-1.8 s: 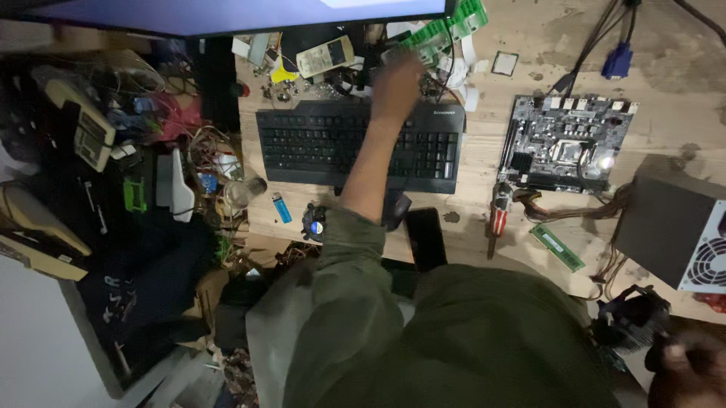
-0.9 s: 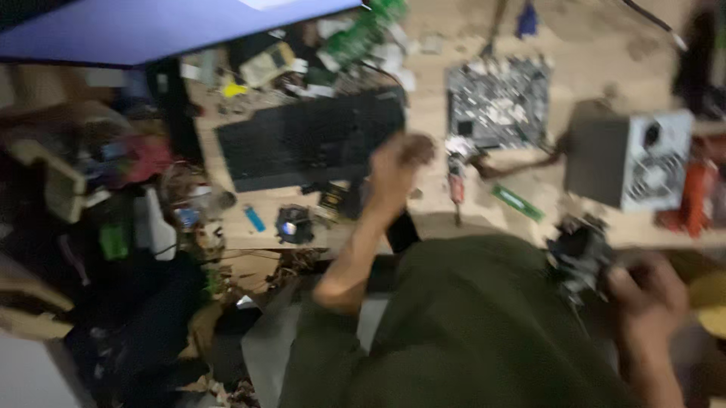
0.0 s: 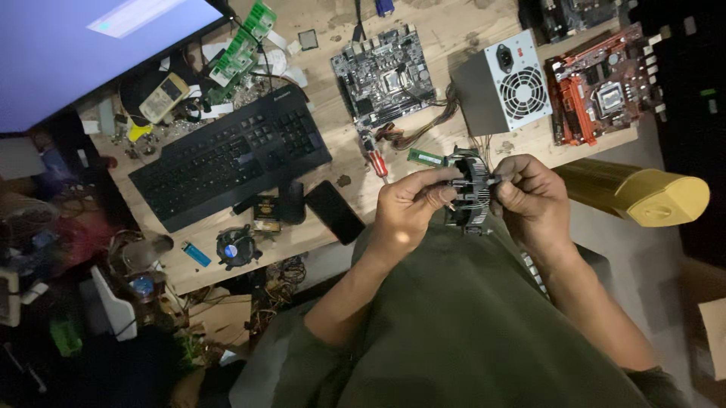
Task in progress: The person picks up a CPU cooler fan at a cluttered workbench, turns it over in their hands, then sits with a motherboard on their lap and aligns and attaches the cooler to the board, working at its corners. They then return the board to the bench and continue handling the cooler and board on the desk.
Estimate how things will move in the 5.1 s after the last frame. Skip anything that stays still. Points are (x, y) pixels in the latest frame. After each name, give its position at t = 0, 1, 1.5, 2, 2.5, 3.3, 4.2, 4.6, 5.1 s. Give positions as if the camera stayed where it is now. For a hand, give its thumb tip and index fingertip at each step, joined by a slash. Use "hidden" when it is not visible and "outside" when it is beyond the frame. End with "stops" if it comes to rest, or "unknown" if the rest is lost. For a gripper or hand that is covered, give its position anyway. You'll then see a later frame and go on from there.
round black CPU cooler with finned heatsink: (470, 192) (471, 219) (472, 224) (455, 211) (457, 188) (464, 190) (462, 262) stops
left hand: (451, 192)/(455, 173) (472, 235)/(472, 216) (477, 230)/(477, 214) (418, 198)/(420, 189) (241, 45)/(240, 47) (282, 99)/(278, 97) (457, 253)/(452, 243) stops
right hand: (504, 185)/(499, 177) (496, 221)/(495, 211) (490, 226)/(496, 220) (486, 204)/(486, 197) (479, 183)/(482, 183) (499, 190)/(500, 179) (481, 239)/(477, 235) (485, 243)/(482, 238) (481, 246)/(479, 241)

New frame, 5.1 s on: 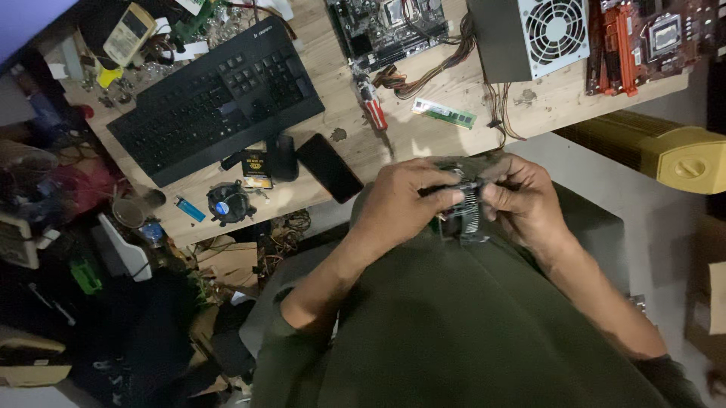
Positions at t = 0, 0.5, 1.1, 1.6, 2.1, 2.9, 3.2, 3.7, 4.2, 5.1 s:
round black CPU cooler with finned heatsink: (464, 209) (453, 195) (450, 195) (449, 193) (448, 160) (454, 150) (455, 143) (462, 135) (459, 126) (451, 127)
left hand: (460, 198)/(455, 179) (450, 201)/(457, 179) (450, 202)/(452, 190) (449, 194)/(452, 179) (405, 142)/(411, 133) (431, 155)/(438, 99) (475, 186)/(433, 73) (484, 171)/(443, 73) (482, 131)/(442, 68) (462, 97)/(478, 102)
right hand: (487, 186)/(486, 181) (474, 197)/(479, 190) (478, 197)/(477, 188) (466, 196)/(467, 185) (494, 164)/(495, 137) (493, 149)/(495, 126) (497, 141)/(508, 121) (514, 123)/(512, 113) (531, 114)/(542, 80) (467, 151)/(477, 134)

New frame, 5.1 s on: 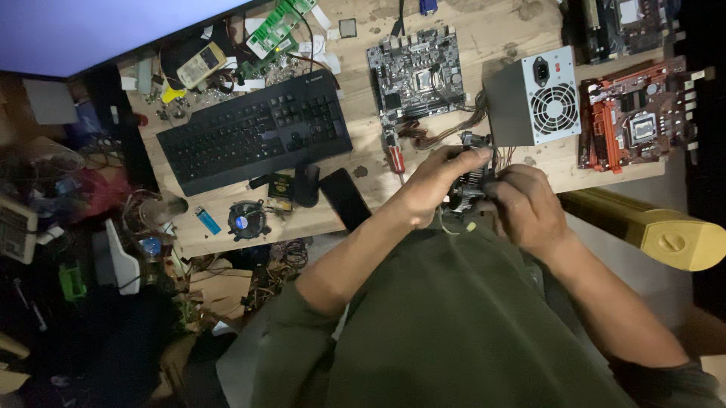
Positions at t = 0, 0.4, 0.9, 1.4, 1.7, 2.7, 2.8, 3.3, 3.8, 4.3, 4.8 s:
round black CPU cooler with finned heatsink: (470, 176) (465, 187) (462, 171) (466, 171) (470, 167) (464, 252) (462, 257) (463, 268) (460, 267) (462, 271) (459, 264)
left hand: (482, 151)/(493, 159) (479, 163)/(480, 169) (474, 152)/(471, 153) (488, 155)/(461, 149) (491, 164)/(469, 135) (451, 246)/(452, 239) (450, 253)/(451, 245) (475, 278)/(471, 241) (466, 277)/(463, 255) (458, 279)/(454, 268) (455, 273)/(452, 266)
right hand: (481, 198)/(492, 182) (479, 209)/(491, 195) (514, 189)/(511, 181) (480, 201)/(499, 180) (493, 191)/(503, 170) (479, 253)/(486, 238) (477, 258)/(486, 245) (486, 270)/(495, 255) (475, 276)/(487, 265) (478, 279)/(494, 264) (474, 279)/(487, 261)

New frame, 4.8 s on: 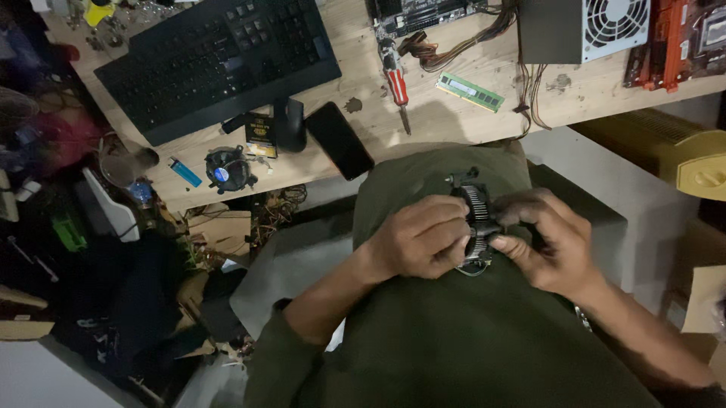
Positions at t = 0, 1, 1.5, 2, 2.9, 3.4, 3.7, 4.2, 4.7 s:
round black CPU cooler with finned heatsink: (473, 222) (523, 148) (529, 137) (526, 123) (533, 116) (538, 88) (498, 146) (476, 212) (477, 216)
small black plastic push pin: hidden hidden hidden hidden (414, 104) (460, 128) hidden hidden hidden
left hand: (469, 235)/(466, 227) (475, 179)/(468, 158) (493, 186)/(476, 175) (448, 145)/(449, 129) (436, 117)/(438, 98) (459, 135)/(468, 114) (451, 153)/(458, 125) (462, 200)/(470, 180) (462, 220)/(471, 201)
right hand: (490, 239)/(507, 216) (566, 127)/(549, 113) (577, 116)/(553, 99) (609, 134)/(579, 89) (587, 48)/(532, 61) (596, 75)/(567, 62) (549, 135)/(535, 107) (520, 211)/(521, 188) (496, 226)/(495, 208)

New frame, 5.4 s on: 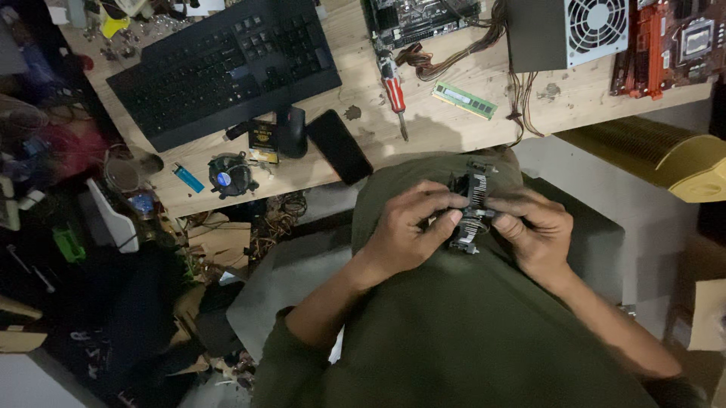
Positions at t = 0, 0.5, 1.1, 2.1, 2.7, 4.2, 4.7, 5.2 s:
round black CPU cooler with finned heatsink: (471, 209) (478, 206) (480, 205) (476, 207) (477, 205) (562, 120) outside outside
small black and silver motherboard: (422, 14) (422, 14) (422, 14) (422, 14) (422, 14) (422, 14) (422, 14) outside
left hand: (457, 216)/(463, 200) (463, 213)/(469, 198) (467, 213)/(473, 198) (481, 228)/(490, 194) (473, 217)/(474, 199) (495, 44)/(496, 35) (386, 3)/outside outside
right hand: (493, 219)/(490, 202) (503, 216)/(501, 200) (505, 214)/(501, 200) (495, 218)/(495, 200) (490, 218)/(498, 202) (589, 131)/(594, 71) outside outside

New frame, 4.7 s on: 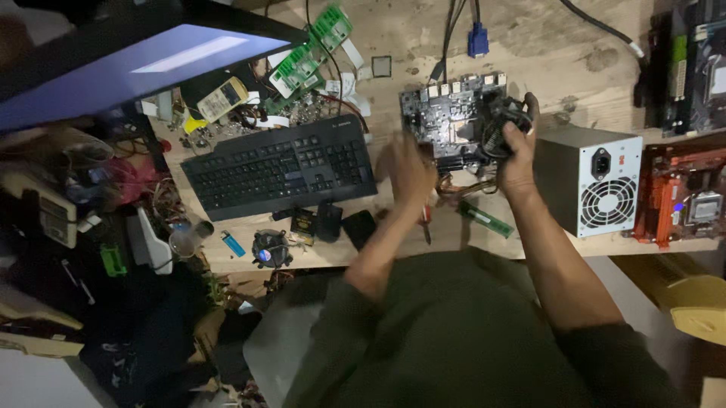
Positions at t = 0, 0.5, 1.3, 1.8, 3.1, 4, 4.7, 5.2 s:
round black CPU cooler with finned heatsink: (505, 127) (583, 124) outside outside (408, 285) (421, 354) (501, 344) (490, 344)
small black and silver motherboard: (454, 122) (447, 79) (462, 235) (482, 285) (399, 226) (424, 227) (399, 232) (410, 246)
left hand: (426, 155)/(408, 126) (393, 132)/(383, 92) (460, 304)/(471, 266) (449, 344)/(464, 316) (394, 288)/(402, 270) (410, 286)/(419, 273) (401, 276)/(409, 269) (408, 285)/(417, 281)
right hand: (510, 122)/(530, 88) (653, 138)/(614, 66) outside outside (413, 360)/(414, 356) (412, 361)/(421, 337) (513, 371)/(517, 341) (492, 368)/(514, 339)

